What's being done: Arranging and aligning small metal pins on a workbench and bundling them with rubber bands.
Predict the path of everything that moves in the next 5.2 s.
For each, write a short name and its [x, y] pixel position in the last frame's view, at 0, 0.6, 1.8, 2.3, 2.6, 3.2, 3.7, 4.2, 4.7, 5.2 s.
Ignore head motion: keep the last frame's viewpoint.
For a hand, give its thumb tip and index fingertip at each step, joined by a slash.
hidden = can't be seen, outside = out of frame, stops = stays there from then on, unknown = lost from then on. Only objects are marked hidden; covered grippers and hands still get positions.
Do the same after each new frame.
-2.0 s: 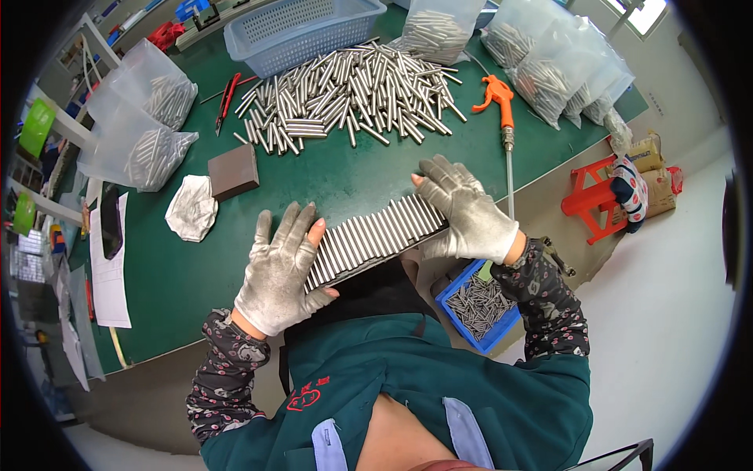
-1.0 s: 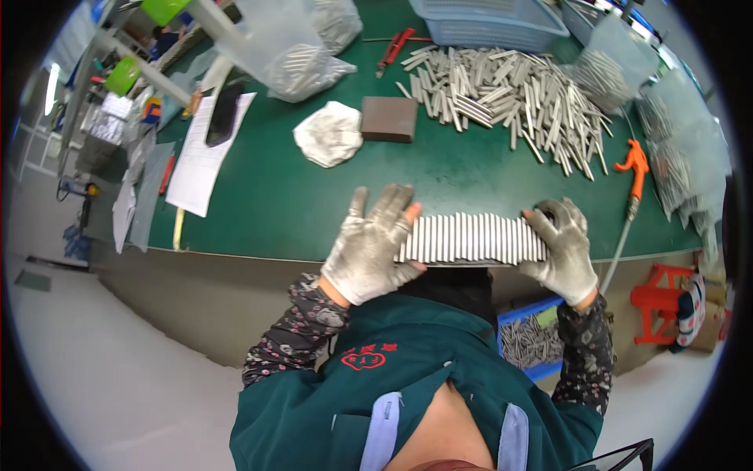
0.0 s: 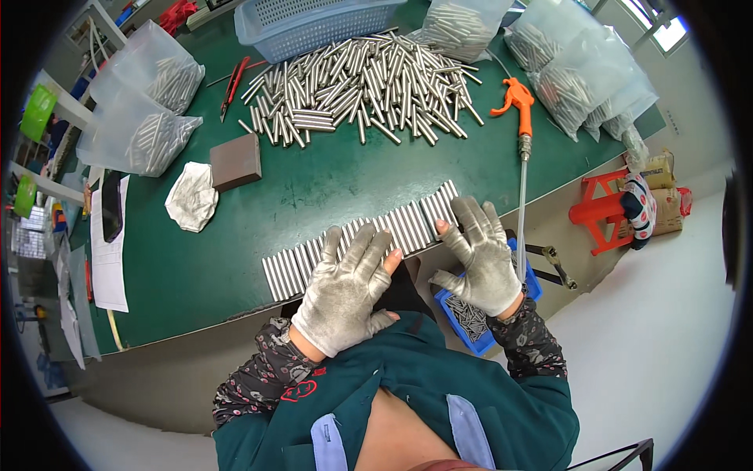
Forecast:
large bundle of steel pins: [341, 250] [349, 240] [345, 243] [342, 244] [331, 254] [331, 257] [330, 257] [332, 256] [303, 265] [291, 268]
small bunch of steel pins: [431, 212] [437, 210] [439, 212] [437, 212] [439, 211] [386, 235] [391, 234] [408, 225] stops
short row of steel pins: [448, 198] [454, 197] [456, 197] [455, 196] [456, 198] hidden hidden [429, 213] [435, 213] [435, 213]
left hand: [392, 320]/[395, 254] [408, 313]/[414, 244] [382, 327]/[403, 275] [381, 327]/[395, 274] [303, 290]/[279, 269] [311, 300]/[287, 269] [311, 299]/[287, 273] [302, 300]/[274, 266] [292, 300]/[262, 272] [277, 306]/[247, 282]
right hand: [434, 278]/[440, 222] [444, 268]/[454, 215] [446, 261]/[460, 210] [447, 261]/[460, 209] [454, 223]/[464, 167] [394, 228]/[400, 199] [403, 214]/[401, 198] [425, 220]/[423, 190] [320, 321]/[318, 259] [319, 285]/[326, 224]

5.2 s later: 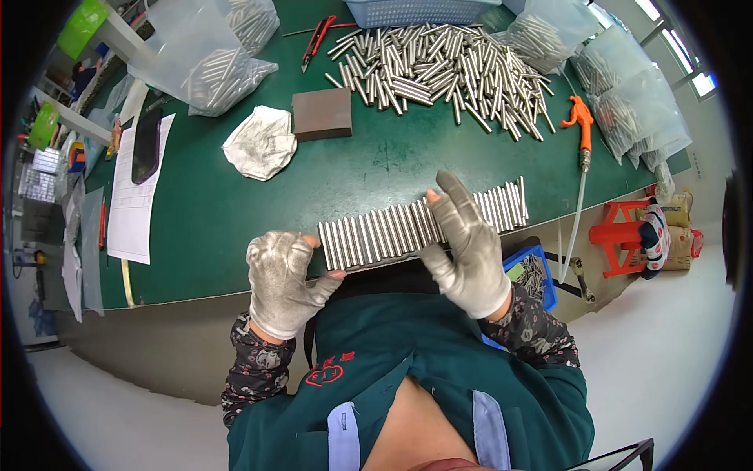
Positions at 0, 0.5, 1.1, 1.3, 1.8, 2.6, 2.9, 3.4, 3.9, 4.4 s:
large bundle of steel pins: [376, 234] [361, 235] hidden hidden hidden [367, 285] [350, 249] [310, 187] [325, 178] [319, 181]
left hand: [344, 274]/[317, 244] [366, 268]/[353, 238] [368, 314]/[373, 296] [336, 268]/[395, 250] [345, 275]/[390, 267] [381, 297]/[385, 264] [361, 254]/[363, 217] [317, 172]/[320, 161] [350, 194]/[334, 168] [342, 200]/[322, 160]
right hand: [411, 255]/[426, 193] [369, 236]/[363, 209] [352, 240]/[353, 229] [357, 253]/[356, 239] [371, 316]/[367, 286] [397, 330]/[394, 321] [386, 301]/[385, 289] [342, 223]/[347, 207] [356, 187]/[355, 177] [343, 181]/[333, 162]

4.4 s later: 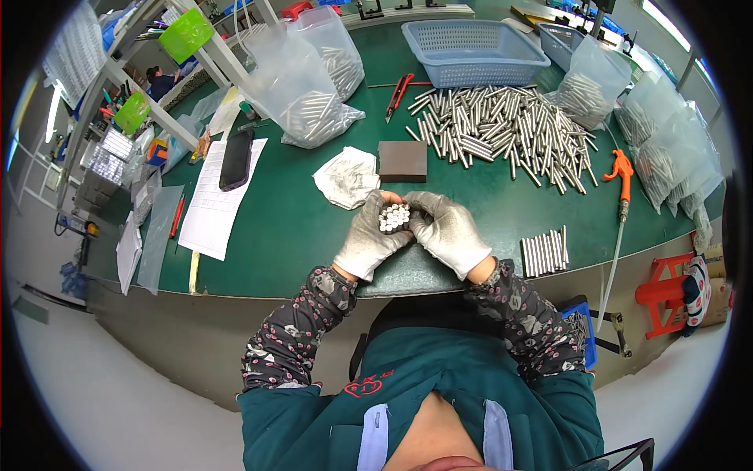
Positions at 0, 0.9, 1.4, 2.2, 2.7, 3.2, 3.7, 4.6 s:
large bundle of steel pins: [394, 217] [405, 211] [404, 205] [407, 204] [407, 210] [414, 210] [414, 225] [411, 206]
single steel pin: hidden hidden hidden hidden hidden [464, 82] [463, 71] [460, 51]
left hand: [411, 236]/[398, 199] [426, 230]/[399, 164] [424, 223]/[398, 160] [425, 222]/[399, 160] [425, 224]/[398, 162] [426, 229]/[402, 166] [429, 241]/[403, 177] [427, 226]/[394, 158]
right hand: [415, 218]/[408, 202] [418, 217]/[415, 201] [416, 212]/[416, 199] [420, 209]/[420, 199] [417, 202]/[423, 199] [459, 83]/[461, 87] [492, 48]/[492, 48] [423, 194]/[420, 194]

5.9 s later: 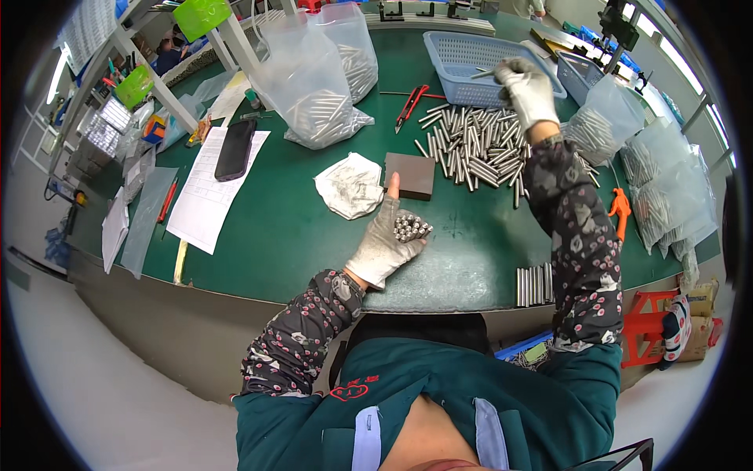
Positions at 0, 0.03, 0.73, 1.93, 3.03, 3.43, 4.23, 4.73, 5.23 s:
left hand: [422, 249]/[390, 172] [423, 250]/[389, 173] [423, 248]/[388, 171] [426, 240]/[385, 168] [423, 252]/[394, 177] [421, 245]/[389, 173] [417, 241]/[411, 209] [421, 240]/[406, 204] [419, 240]/[403, 203]
right hand: [493, 72]/[492, 70] [501, 63]/[500, 63] [430, 193]/[425, 183] [413, 222]/[409, 213] [506, 71]/[507, 65] [415, 238]/[411, 207] [401, 235]/[402, 214] [411, 227]/[404, 204] [414, 227]/[404, 205]

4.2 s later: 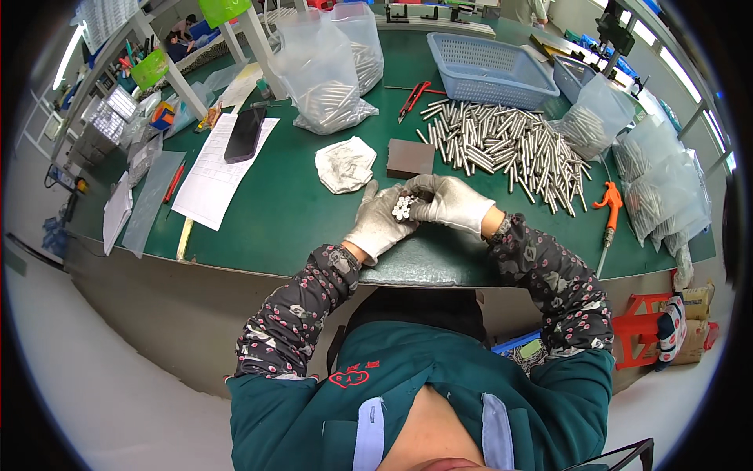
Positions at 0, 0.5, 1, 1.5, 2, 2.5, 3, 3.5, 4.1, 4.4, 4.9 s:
large bundle of steel pins: [405, 208] [406, 202] [404, 201] [407, 208] [406, 203] [404, 201] [406, 203] [404, 203] [405, 203] [400, 203] [379, 202]
left hand: [415, 225]/[410, 195] [419, 223]/[405, 190] [417, 223]/[402, 188] [415, 227]/[404, 194] [417, 225]/[404, 195] [416, 222]/[399, 191] [416, 227]/[401, 193] [419, 224]/[404, 194] [417, 225]/[399, 190] [412, 225]/[399, 194] [401, 215]/[394, 195]
right hand: [401, 214]/[401, 197] [410, 207]/[404, 188] [413, 208]/[403, 189] [422, 212]/[412, 200] [411, 210]/[408, 198] [409, 206]/[407, 196] [411, 211]/[407, 199] [410, 210]/[406, 198] [410, 210]/[406, 197] [406, 209]/[402, 195] [549, 189]/[543, 175]

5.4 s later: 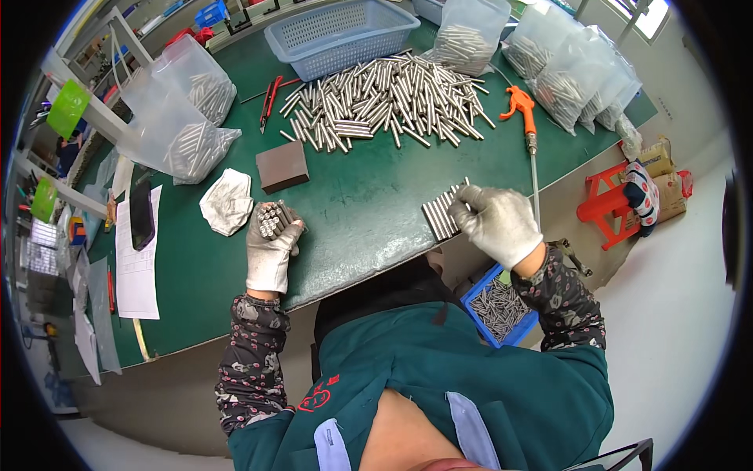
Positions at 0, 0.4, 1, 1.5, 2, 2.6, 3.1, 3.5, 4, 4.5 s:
large bundle of steel pins: [273, 220] [278, 223] [285, 223] [290, 222] [288, 219] [289, 222] [297, 218] [303, 220] [296, 219] [293, 216]
small bunch of steel pins: [441, 217] [435, 214] [401, 213] [382, 206] [359, 233] [313, 214] [316, 209] hidden hidden hidden
left hand: [298, 222]/[282, 206] [302, 227]/[287, 210] [312, 227]/[296, 211] [314, 230]/[297, 212] [313, 229]/[297, 211] [314, 230]/[298, 212] [318, 229]/[300, 209] [324, 235]/[302, 201] [318, 232]/[302, 204] [314, 232]/[298, 205]
right hand: [455, 211]/[462, 206] [424, 234]/[456, 224] [421, 231]/[431, 224] [400, 216]/[408, 211] [371, 225]/[369, 216] [309, 230]/[302, 212] [305, 235]/[309, 200] [311, 237]/[305, 203] [313, 224]/[305, 199] [308, 217]/[305, 202]

